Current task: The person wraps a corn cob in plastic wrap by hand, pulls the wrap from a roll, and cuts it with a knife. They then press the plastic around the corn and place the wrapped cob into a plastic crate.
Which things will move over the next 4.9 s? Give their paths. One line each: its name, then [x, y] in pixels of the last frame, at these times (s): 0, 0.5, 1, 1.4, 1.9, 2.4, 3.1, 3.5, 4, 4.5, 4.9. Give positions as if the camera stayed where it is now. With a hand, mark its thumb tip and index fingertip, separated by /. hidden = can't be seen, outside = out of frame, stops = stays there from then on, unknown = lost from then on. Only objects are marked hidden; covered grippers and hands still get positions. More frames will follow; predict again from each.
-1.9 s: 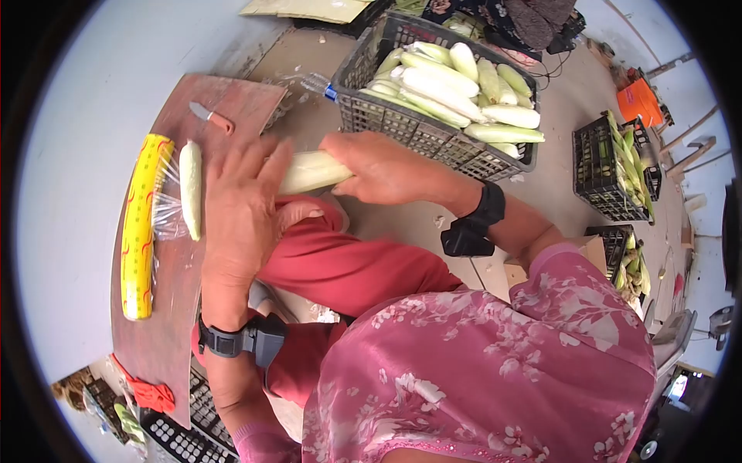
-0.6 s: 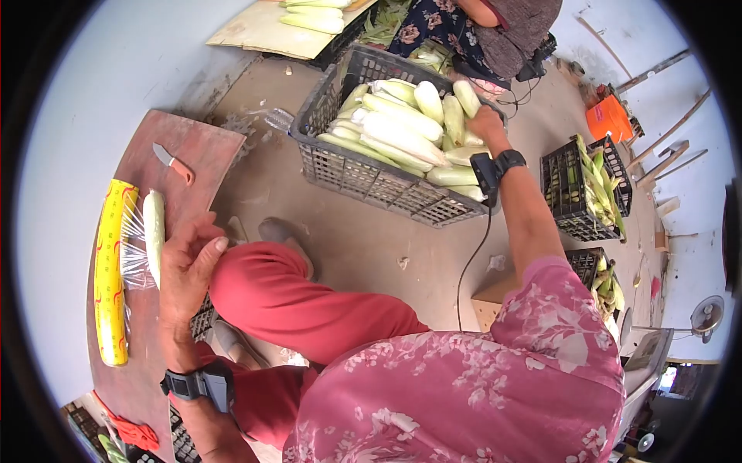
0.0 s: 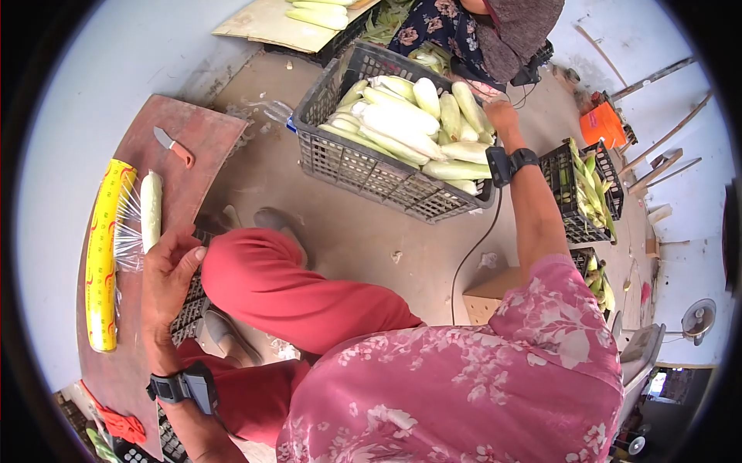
pale green corn cob: [151, 212] [151, 212] [151, 212] [151, 212] [151, 212] [155, 224] [152, 225] [156, 226] [157, 231] stops
left hand: [201, 250]/[195, 230] [209, 235]/[205, 219] [213, 233]/[209, 214] [193, 277]/[187, 261] [159, 282]/[150, 282] [151, 280]/[148, 284] [154, 264]/[148, 260] [148, 266]/[151, 266] [122, 268]/[124, 264] [101, 263]/[86, 254] [83, 256]/[75, 256]
right hand: [481, 104]/[492, 108] [473, 102]/[479, 107] [476, 103]/[478, 103] [477, 89]/[477, 87] [231, 145]/[220, 130] [166, 183]/[135, 192] [166, 191]/[144, 195] [172, 196]/[154, 193] [170, 200]/[155, 196] stops

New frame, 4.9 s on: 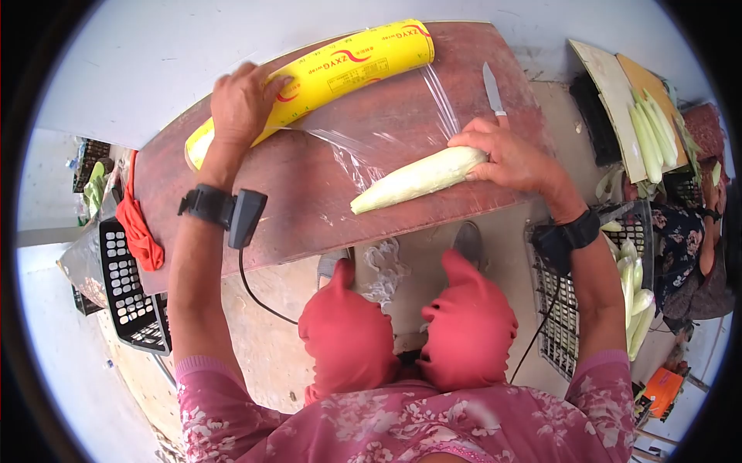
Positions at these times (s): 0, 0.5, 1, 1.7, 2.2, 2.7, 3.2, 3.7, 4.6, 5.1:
pale green corn cob: [420, 178] [418, 175] [417, 173] [416, 173] [414, 174] [414, 174] [410, 169] [396, 159] [406, 161] [419, 166]
yellow roll of plastic wrap: [307, 81] [303, 71] [305, 64] [326, 52] [324, 59] [331, 74] stops
left hand: [287, 80]/[271, 65] [276, 77]/[267, 51] [302, 90]/[278, 48] [322, 72]/[308, 29] [302, 78]/[303, 40] [359, 154]/[357, 161] [352, 167]/[348, 176] [337, 180]/[339, 186] [384, 189]/[377, 158] [404, 159]/[396, 155]
right hand: [472, 177]/[453, 147] [473, 174]/[455, 148] [470, 173]/[453, 150] [469, 173]/[451, 147] [471, 170]/[452, 143] [472, 171]/[454, 146] [468, 159]/[447, 136] [441, 175]/[420, 135] [437, 158]/[427, 138] [434, 137]/[438, 134]

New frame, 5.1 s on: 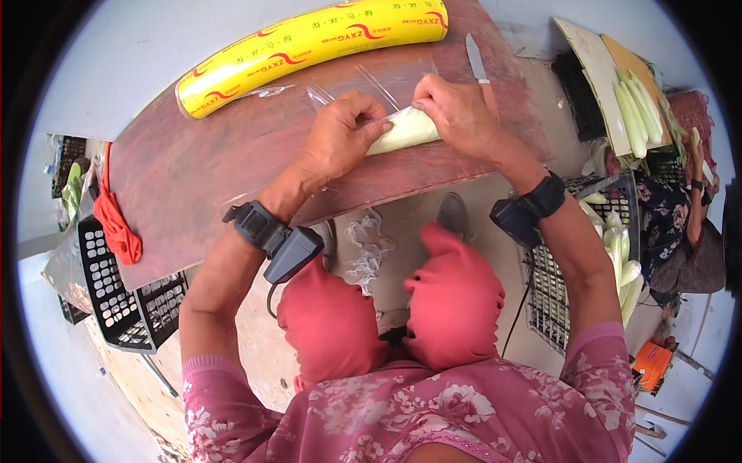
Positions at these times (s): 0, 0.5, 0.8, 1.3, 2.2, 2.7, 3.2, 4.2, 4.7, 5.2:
pale green corn cob: [403, 130] [400, 131] [399, 132] [395, 133] [387, 135] [389, 136] [392, 134] [385, 141] [390, 146] [394, 148]
left hand: [387, 124]/[378, 120] [369, 111]/[360, 111] [377, 119]/[376, 111] [359, 108]/[359, 110] [351, 95]/[361, 96] [363, 107]/[352, 109] [350, 98]/[340, 100] [358, 120]/[355, 119] [348, 117]/[345, 122] [344, 119]/[339, 119]
right hand: [419, 100]/[423, 97] [419, 107]/[413, 89] [413, 107]/[415, 105] [415, 99]/[410, 87] [421, 99]/[421, 98] [419, 103]/[425, 97] [408, 106]/[409, 106] [419, 122]/[432, 114] [429, 134]/[439, 122] [430, 133]/[430, 123]

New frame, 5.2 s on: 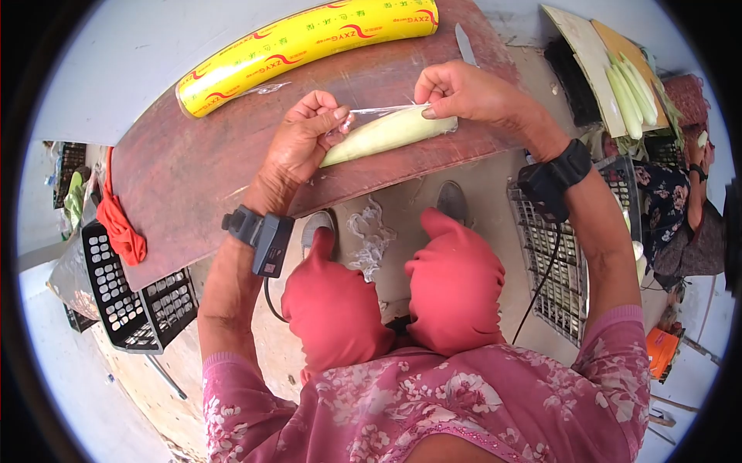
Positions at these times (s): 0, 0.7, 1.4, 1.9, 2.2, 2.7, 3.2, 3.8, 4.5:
left hand: [340, 108]/[335, 109] [357, 111]/[363, 107] [366, 105]/[365, 110] [364, 107]/[363, 112] [363, 108]/[362, 114] [366, 114]/[364, 122] [375, 126]/[377, 110] [387, 136]/[399, 126] [361, 154]/[352, 154]
right hand: [422, 116]/[422, 108] [414, 95]/[413, 98] [430, 87]/[423, 95] [437, 110]/[427, 101] [436, 88]/[438, 86] [444, 84]/[445, 76] [454, 84]/[450, 83] [448, 82]/[445, 83] [450, 95]/[446, 96]

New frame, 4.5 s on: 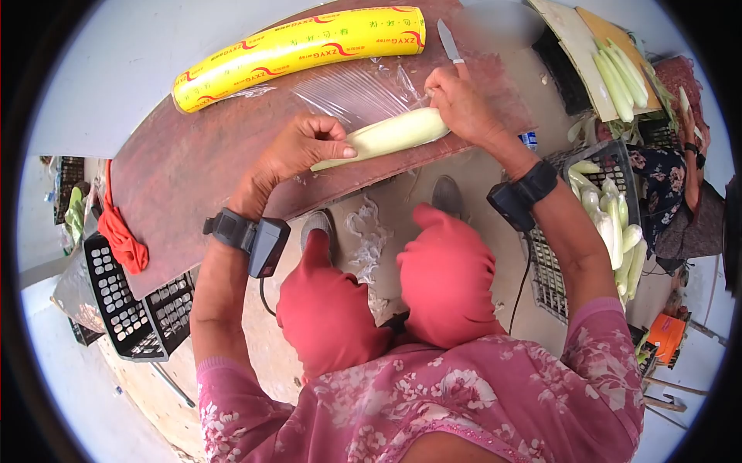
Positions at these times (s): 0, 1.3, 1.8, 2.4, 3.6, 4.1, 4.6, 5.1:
left hand: [350, 151]/[341, 152] [314, 140]/[312, 150] [322, 155]/[315, 162] [314, 151]/[308, 156] [329, 172]/[326, 160] [337, 181]/[326, 161] [336, 185]/[322, 167] [331, 193]/[317, 170]
right hand: [434, 88]/[431, 89] [427, 96]/[422, 91] [422, 100]/[420, 92] [431, 91]/[427, 85] [427, 104]/[429, 101] [438, 112]/[425, 113] [421, 152]/[421, 121] [427, 157]/[427, 121]

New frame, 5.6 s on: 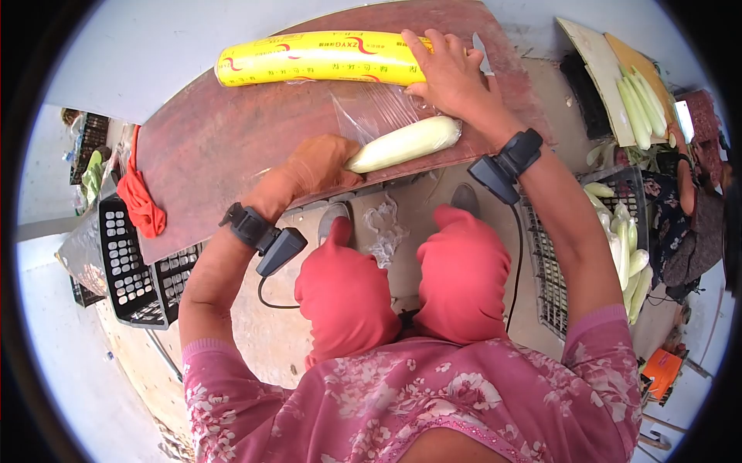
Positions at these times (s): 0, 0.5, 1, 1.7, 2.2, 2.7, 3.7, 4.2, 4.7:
pale green corn cob: [405, 144] [393, 151] [390, 153] [385, 150] [375, 144] stops
left hand: [354, 181]/[352, 165] [339, 188]/[340, 173] [339, 187]/[343, 174] [338, 188]/[332, 173] [333, 177]/[327, 167] [337, 172]/[327, 169] [333, 148]/[322, 175] [322, 164]/[319, 165] [316, 165]/[309, 158]
right hand: [415, 86]/[408, 36] [422, 77]/[408, 28] [418, 163]/[402, 128] [425, 160]/[413, 130] [421, 149]/[411, 126] [419, 139]/[410, 122] [420, 148]/[411, 115] [420, 144]/[413, 120] [429, 152]/[418, 124]

